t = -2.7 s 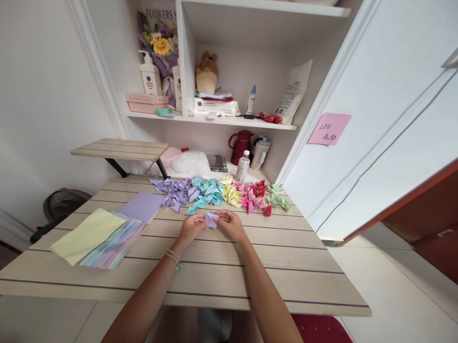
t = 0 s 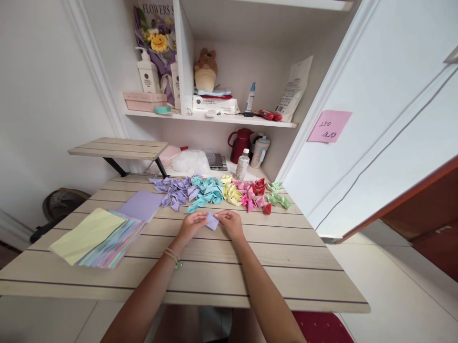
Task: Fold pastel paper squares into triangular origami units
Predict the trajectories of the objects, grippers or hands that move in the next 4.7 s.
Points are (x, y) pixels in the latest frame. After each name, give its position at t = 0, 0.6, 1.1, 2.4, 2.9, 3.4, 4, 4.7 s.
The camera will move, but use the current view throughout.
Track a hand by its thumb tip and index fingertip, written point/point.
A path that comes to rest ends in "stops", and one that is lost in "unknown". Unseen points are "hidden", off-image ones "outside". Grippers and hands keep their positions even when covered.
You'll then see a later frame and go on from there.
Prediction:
purple origami paper: (212, 222) (215, 224) (209, 210) (209, 217) (210, 217) (211, 220) (210, 226) (209, 225)

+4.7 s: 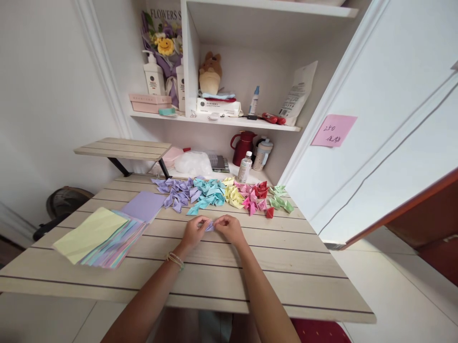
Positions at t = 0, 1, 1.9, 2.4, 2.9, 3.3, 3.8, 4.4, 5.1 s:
purple origami paper: (210, 227) (214, 222) (208, 216) (210, 210) (178, 197) hidden hidden hidden hidden
yellow origami paper: (92, 233) (92, 233) (92, 233) (92, 233) (92, 233) (92, 233) (101, 232) (216, 218) (217, 211)
left hand: (211, 223)/(212, 224) (211, 224)/(211, 216) (205, 216)/(199, 207) (196, 210)/(196, 204) (208, 217)/(209, 216) (210, 221)/(211, 218) (208, 219)/(210, 219) (209, 223)/(206, 206) (208, 216)/(203, 213)
right hand: (216, 226)/(215, 226) (217, 225)/(219, 226) (214, 221)/(215, 217) (217, 217)/(216, 216) (175, 198)/(177, 190) (121, 231)/(113, 228) (126, 231)/(124, 237) (233, 217)/(232, 214) (229, 215)/(229, 205)

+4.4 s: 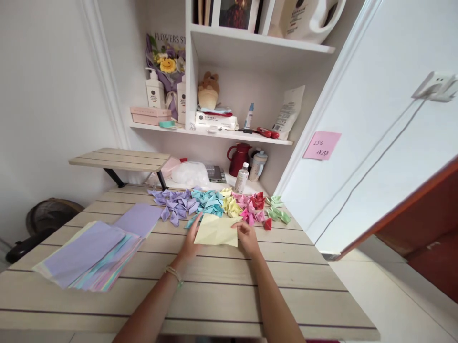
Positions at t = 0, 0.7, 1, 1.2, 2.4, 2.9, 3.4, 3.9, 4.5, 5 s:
yellow origami paper: (217, 231) (217, 224) (216, 220) (216, 215) (216, 224) (216, 223) (216, 230) (218, 233) (217, 233) (220, 239)
left hand: (210, 237)/(206, 218) (208, 229)/(203, 225) (207, 229)/(204, 222) (209, 231)/(208, 222) (211, 233)/(214, 234) (212, 235)/(211, 228) (211, 232)/(209, 227) (212, 234)/(213, 233) stops
right hand: (234, 229)/(232, 226) (230, 227)/(229, 217) (230, 226)/(223, 220) (225, 230)/(222, 218) (220, 238)/(221, 230) (223, 236)/(223, 235) (224, 233)/(221, 226) (224, 233)/(222, 228) (224, 232)/(219, 228) (223, 239)/(218, 233)

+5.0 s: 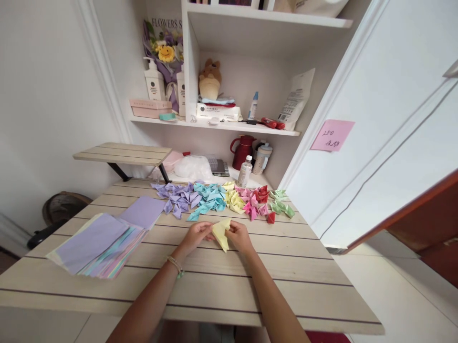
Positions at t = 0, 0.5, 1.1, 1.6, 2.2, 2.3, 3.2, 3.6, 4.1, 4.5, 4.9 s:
yellow origami paper: (221, 232) (219, 241) (218, 242) (215, 240) (218, 233) (217, 233) (216, 229) (215, 229) (213, 229) (216, 230) (217, 231)
right hand: (224, 232)/(219, 226) (221, 236)/(216, 230) (220, 237)/(215, 231) (220, 241)/(216, 235) (223, 228)/(224, 230) (223, 228)/(224, 226) (219, 235)/(216, 226) (219, 234)/(216, 238) (219, 233)/(213, 234) (224, 229)/(220, 227) (223, 230)/(218, 220)

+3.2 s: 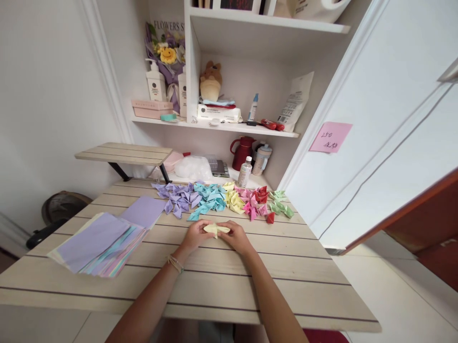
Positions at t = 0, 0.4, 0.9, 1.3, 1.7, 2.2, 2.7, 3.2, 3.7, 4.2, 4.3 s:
left hand: (215, 235)/(213, 225) (213, 228)/(212, 232) (213, 228)/(214, 226) (216, 232)/(218, 228) (215, 232)/(221, 223) (213, 226)/(213, 226) (212, 227)/(213, 225) (216, 234)/(215, 225) (214, 227)/(215, 227) (213, 231)/(216, 224) (214, 232)/(214, 222)
right hand: (219, 235)/(217, 225) (219, 233)/(216, 237) (219, 232)/(214, 233) (224, 229)/(220, 227) (223, 230)/(218, 220) (223, 226)/(220, 226) (221, 227)/(218, 226) (218, 233)/(216, 223) (218, 231)/(213, 225) stops

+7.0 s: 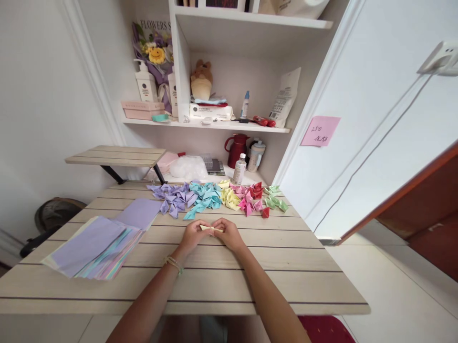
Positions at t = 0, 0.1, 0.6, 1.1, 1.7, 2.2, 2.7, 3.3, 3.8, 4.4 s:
yellow origami paper: (210, 228) (210, 228) (209, 225) (229, 191) hidden hidden hidden hidden hidden hidden
purple origami paper: (88, 245) (88, 245) (88, 245) (88, 245) (88, 245) (90, 250) (215, 225) (216, 218) (209, 216) (208, 216)
left hand: (212, 231)/(209, 227) (211, 230)/(208, 227) (206, 225)/(206, 217) (198, 217)/(204, 214) (203, 219)/(206, 220) (205, 223)/(208, 223) (205, 222)/(206, 215) (208, 226)/(206, 222) (208, 227)/(208, 220) (208, 226)/(198, 211)
right hand: (211, 232)/(212, 227) (211, 232)/(212, 226) (215, 229)/(215, 227) (231, 195)/(234, 190) (144, 237)/(139, 231) (112, 247)/(109, 253) (226, 221)/(223, 220) (226, 224)/(225, 222) (219, 230)/(219, 215) (219, 229)/(219, 220)

